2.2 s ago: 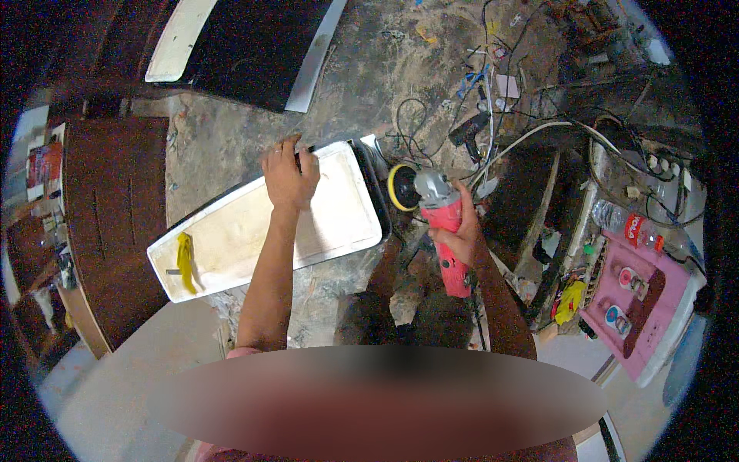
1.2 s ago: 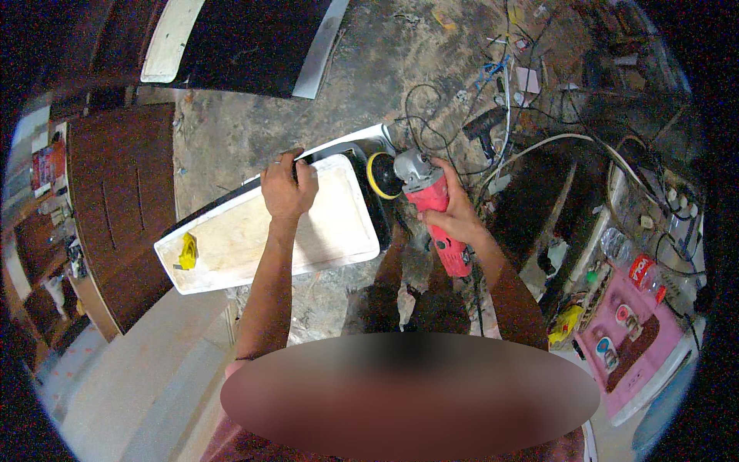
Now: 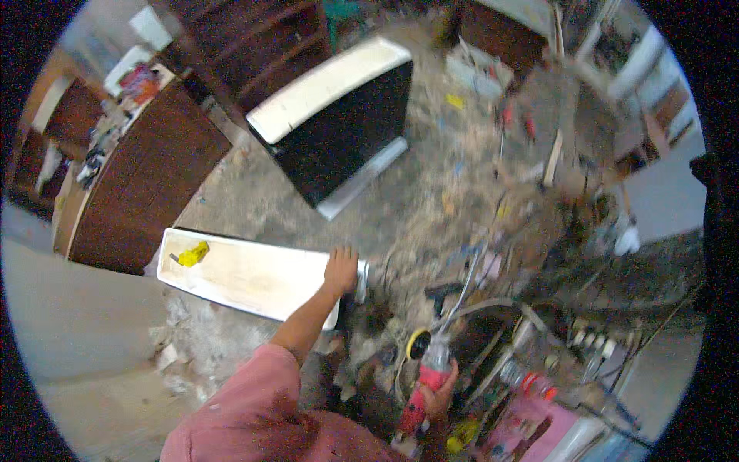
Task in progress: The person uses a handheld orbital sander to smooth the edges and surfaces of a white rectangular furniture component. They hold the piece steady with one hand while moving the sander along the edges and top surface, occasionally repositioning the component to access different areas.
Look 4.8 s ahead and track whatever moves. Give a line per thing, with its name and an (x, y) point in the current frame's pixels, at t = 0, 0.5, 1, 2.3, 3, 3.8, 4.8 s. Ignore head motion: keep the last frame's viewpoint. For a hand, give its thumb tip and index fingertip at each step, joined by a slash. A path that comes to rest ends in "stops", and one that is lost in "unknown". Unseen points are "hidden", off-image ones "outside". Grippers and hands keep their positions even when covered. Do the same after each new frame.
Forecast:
red power sander with yellow pad: (430, 378) (496, 328) (488, 252) (465, 261) (234, 331) (133, 277) (143, 340)
left hand: (352, 271)/(354, 255) (351, 318)/(357, 324) (361, 300)/(368, 307) (347, 323)/(344, 311) (218, 395)/(212, 385) (188, 402)/(187, 399) (154, 252)/(161, 250)
right hand: (419, 379)/(452, 357) (487, 334)/(516, 311) (475, 247)/(493, 219) (448, 254)/(473, 220) (223, 339)/(234, 297) (128, 285)/(136, 253) (139, 332)/(154, 360)

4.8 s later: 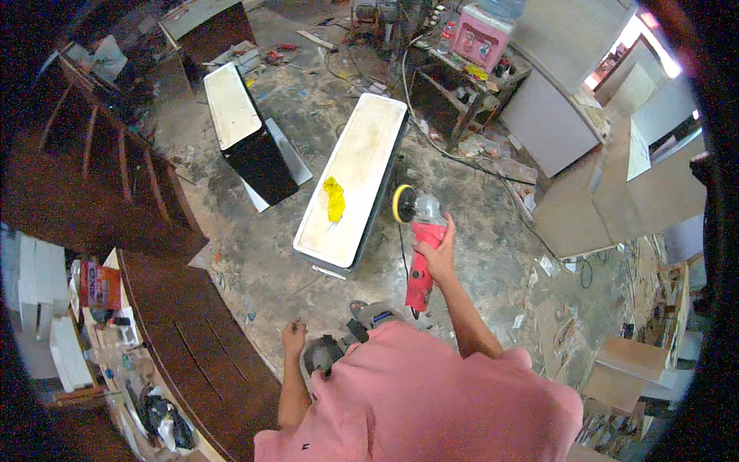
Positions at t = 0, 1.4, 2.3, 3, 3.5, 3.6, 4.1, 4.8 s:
red power sander with yellow pad: (425, 239) (361, 330) (418, 417) (311, 326) (288, 297) (286, 294) (281, 285) (279, 283)
left hand: (302, 325)/(301, 320) (334, 233)/(349, 218) (362, 339)/(383, 331) (352, 214)/(369, 202) (358, 217)/(373, 205) stops
right hand: (416, 246)/(446, 214) (347, 337)/(380, 333) (405, 414)/(436, 422) (297, 337)/(324, 328) (279, 309)/(296, 295) (277, 307)/(294, 292) (272, 297)/(289, 283) (271, 296)/(287, 280)

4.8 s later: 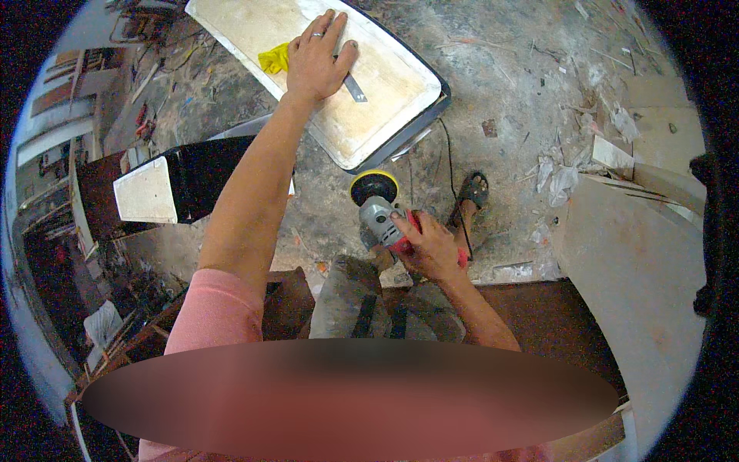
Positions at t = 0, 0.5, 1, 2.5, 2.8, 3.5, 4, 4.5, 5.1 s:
red power sander with yellow pad: (390, 229) (386, 226) (396, 219) (432, 195) (414, 206) (415, 206) (424, 198) (443, 184) (458, 173)
left hand: (353, 45)/(342, 15) (353, 46)/(342, 14) (351, 46)/(341, 16) (347, 49)/(338, 18) (346, 49)/(338, 19) (347, 50)/(339, 18) (346, 51)/(338, 18) (342, 52)/(334, 19) (338, 53)/(332, 20)
right hand: (401, 251)/(392, 214) (399, 250)/(389, 211) (406, 247)/(402, 202) (434, 225)/(445, 179) (420, 237)/(425, 187) (423, 237)/(429, 189) (430, 231)/(440, 184) (442, 215)/(459, 165) (453, 203)/(475, 155)

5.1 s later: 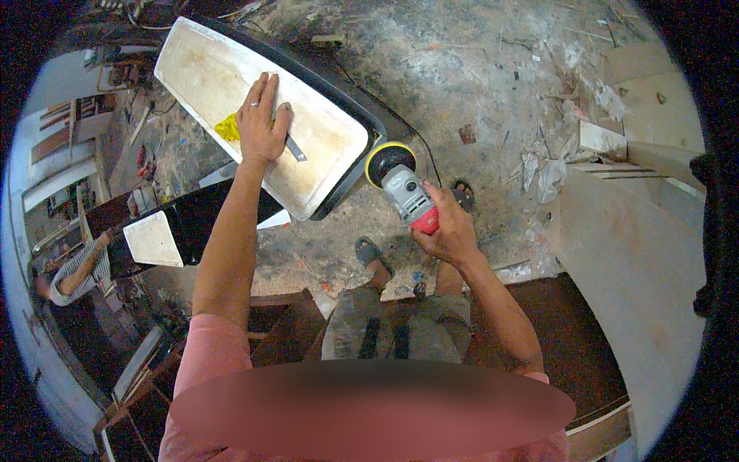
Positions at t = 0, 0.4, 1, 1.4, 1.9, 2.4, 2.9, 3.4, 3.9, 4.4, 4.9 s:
red power sander with yellow pad: (412, 202) (415, 199) (422, 195) (425, 191) (430, 187) (434, 180) (442, 167) (450, 166) (444, 162) (446, 158) (453, 154)
right hand: (413, 230)/(425, 182) (418, 227)/(428, 178) (427, 222)/(434, 172) (429, 220)/(436, 168) (433, 216)/(443, 162) (435, 210)/(445, 155) (444, 194)/(454, 140) (453, 194)/(459, 135) (446, 191)/(448, 133) (449, 187)/(449, 128) (453, 183)/(452, 122)

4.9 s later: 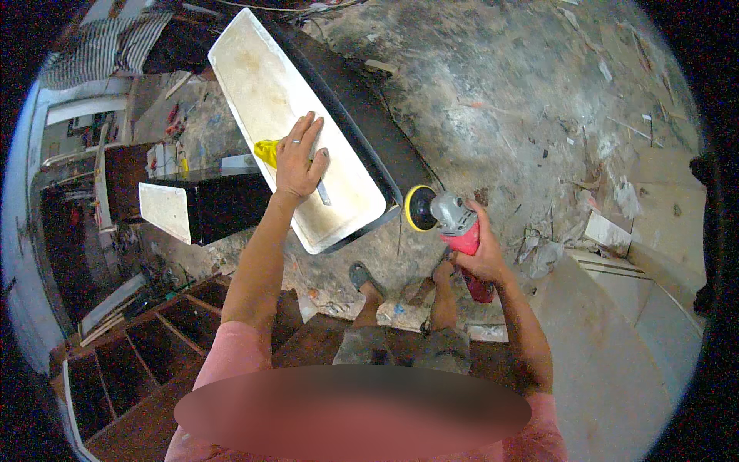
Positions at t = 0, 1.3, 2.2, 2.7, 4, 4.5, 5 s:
red power sander with yellow pad: (460, 229) (557, 299) (645, 217) (623, 60) hidden hidden hidden
left hand: (322, 152)/(320, 119) (365, 198)/(354, 172) (420, 201)/(407, 210) (417, 198)/(410, 196) (407, 184)/(409, 190) (396, 186)/(402, 190) (402, 187)/(404, 184)
right hand: (452, 255)/(469, 199) (550, 299)/(586, 263) (664, 188)/(642, 178) (618, 26)/(598, 24) unknown

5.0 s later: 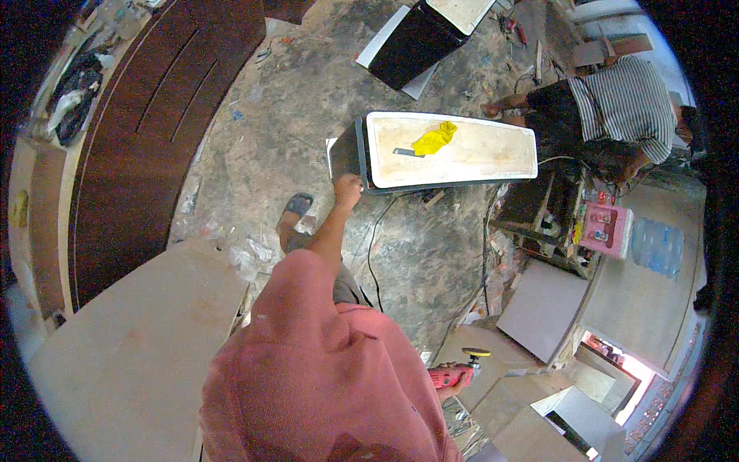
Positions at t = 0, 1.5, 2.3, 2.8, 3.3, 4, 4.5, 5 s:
red power sander with yellow pad: (455, 374) (443, 349) (413, 355) (430, 353) (448, 325) (418, 294) (419, 297) (420, 302)
small flat metal blade: (404, 151) (423, 320) (399, 279) (332, 173) (343, 163) (359, 171) stops
left hand: (358, 179)/(358, 180) (414, 319)/(426, 306) (377, 274)/(383, 266) (328, 173)/(328, 176) (344, 168)/(344, 164) (362, 176)/(359, 168) stops
right hand: (467, 375)/(462, 365) (464, 351)/(458, 343) (433, 355)/(427, 352) (453, 355)/(447, 351) (467, 310)/(458, 307) (428, 280)/(419, 277) (429, 283)/(420, 279) (428, 289)/(419, 287)

